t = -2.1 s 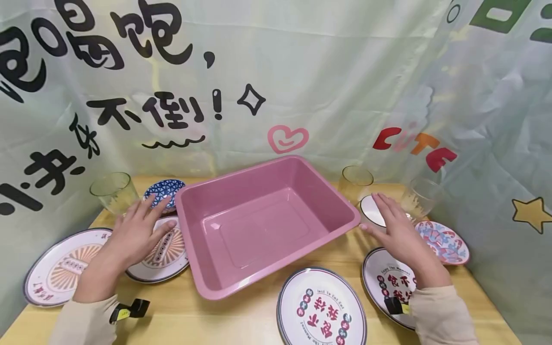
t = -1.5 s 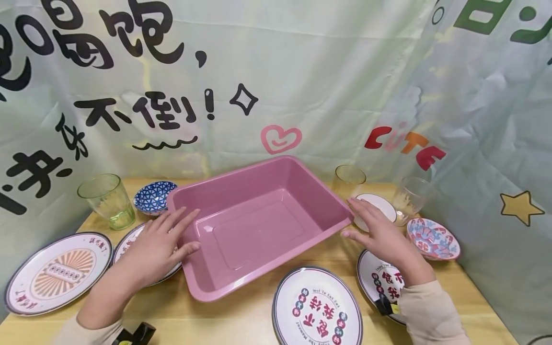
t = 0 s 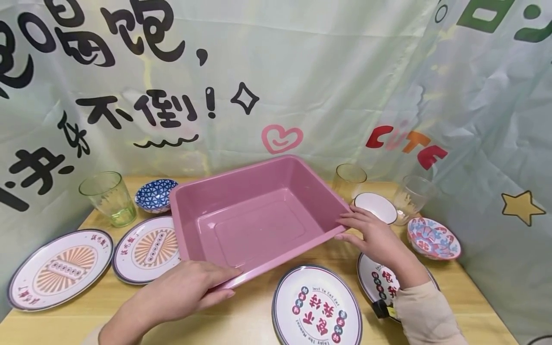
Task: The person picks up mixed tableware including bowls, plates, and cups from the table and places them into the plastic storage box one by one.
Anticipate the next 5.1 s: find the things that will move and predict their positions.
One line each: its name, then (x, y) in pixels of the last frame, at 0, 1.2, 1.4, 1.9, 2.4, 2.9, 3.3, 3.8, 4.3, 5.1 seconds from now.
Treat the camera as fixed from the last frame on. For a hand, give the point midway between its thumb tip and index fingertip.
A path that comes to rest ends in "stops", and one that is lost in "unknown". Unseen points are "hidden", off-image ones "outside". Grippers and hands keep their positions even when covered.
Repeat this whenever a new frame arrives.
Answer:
pink plastic storage box: (258, 224) (264, 215) (265, 214) (266, 213) (271, 211) (275, 211) stops
left hand: (242, 286) (229, 269) (228, 266) (222, 258) (219, 251) (212, 226) (196, 211) (197, 215) (200, 214) (202, 222)
right hand: (343, 231) (347, 242) (348, 244) (348, 246) (348, 249) (355, 222) (359, 217) (359, 217) (361, 222) (365, 232)

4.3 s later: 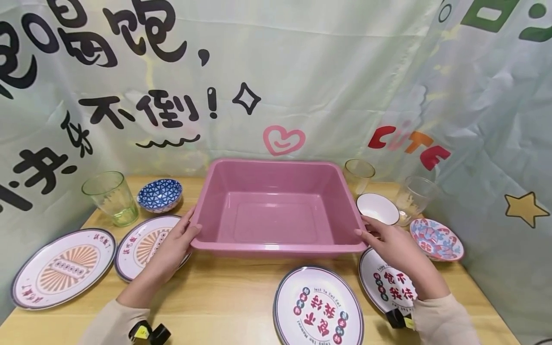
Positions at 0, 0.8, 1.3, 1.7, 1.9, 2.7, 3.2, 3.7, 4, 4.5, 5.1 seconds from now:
white plate with red characters: (318, 311) (318, 311) (318, 311) (318, 311) (318, 311) (318, 311) (317, 312) (317, 314) (318, 314) (323, 312) (329, 317)
right hand: (363, 223) (366, 234) (373, 253) (366, 268) (362, 275) (345, 286) (343, 290) (347, 293) (348, 291) (349, 285) (357, 287)

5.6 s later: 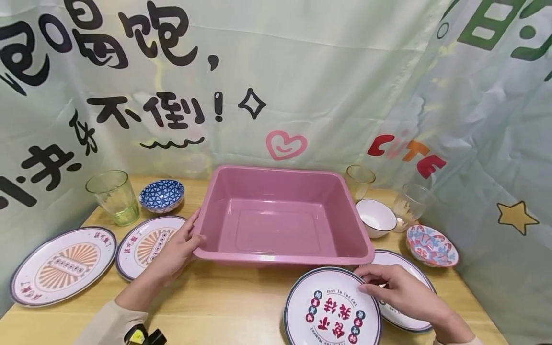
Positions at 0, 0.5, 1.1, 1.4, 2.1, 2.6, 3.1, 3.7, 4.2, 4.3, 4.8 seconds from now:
white plate with red characters: (333, 314) (333, 302) (325, 281) (314, 266) (308, 239) (301, 221) (292, 201) (280, 184) (273, 178) stops
left hand: (206, 224) (207, 225) (206, 225) (206, 224) (199, 217) (215, 202) (240, 181) (248, 161) (247, 152) (247, 153) (247, 158)
right hand: (362, 284) (364, 272) (359, 251) (352, 237) (346, 214) (340, 199) (332, 182) (319, 170) (310, 166) (309, 166) (304, 170)

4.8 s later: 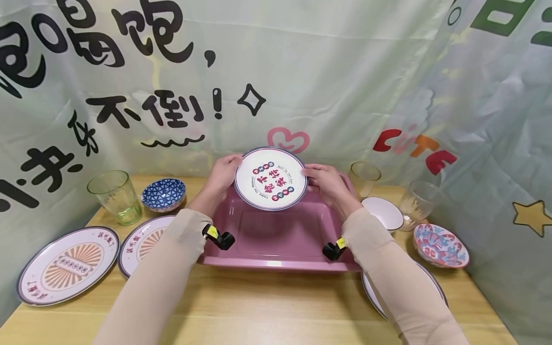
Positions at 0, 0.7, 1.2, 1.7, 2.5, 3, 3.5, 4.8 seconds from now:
white plate with red characters: (271, 179) (267, 191) (267, 201) (266, 206) (262, 214) (262, 218) (260, 221) (260, 223)
left hand: (247, 156) (247, 168) (247, 181) (247, 185) (240, 196) (240, 199) (239, 203) (241, 206)
right hand: (306, 168) (299, 182) (298, 193) (297, 199) (293, 210) (293, 213) stops

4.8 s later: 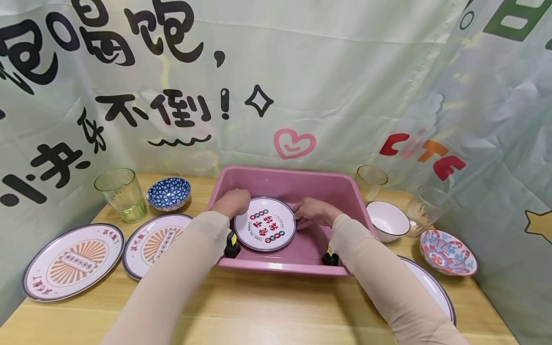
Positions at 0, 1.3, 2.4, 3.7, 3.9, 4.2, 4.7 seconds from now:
left hand: (245, 207) (257, 198) (235, 190) (216, 205) stops
right hand: (296, 217) (309, 204) (351, 195) (414, 239) (419, 242) (418, 248) (431, 260)

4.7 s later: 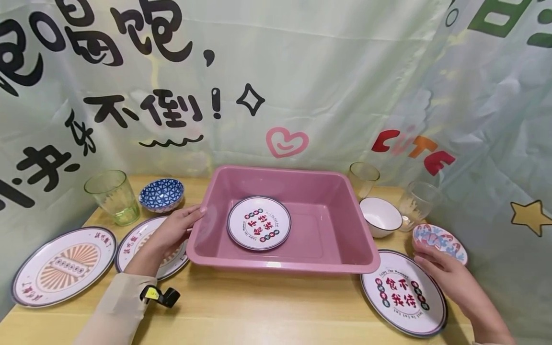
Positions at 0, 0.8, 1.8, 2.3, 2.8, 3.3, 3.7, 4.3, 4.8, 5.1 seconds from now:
white plate with red characters: (404, 293) (404, 293) (404, 293) (403, 295) (402, 294) (400, 294) (399, 295) (409, 295) (417, 290) (427, 285)
right hand: (422, 255) (434, 268) (433, 281) (434, 284) (433, 280) (433, 277) (436, 273) (450, 264) (459, 255) (466, 250)

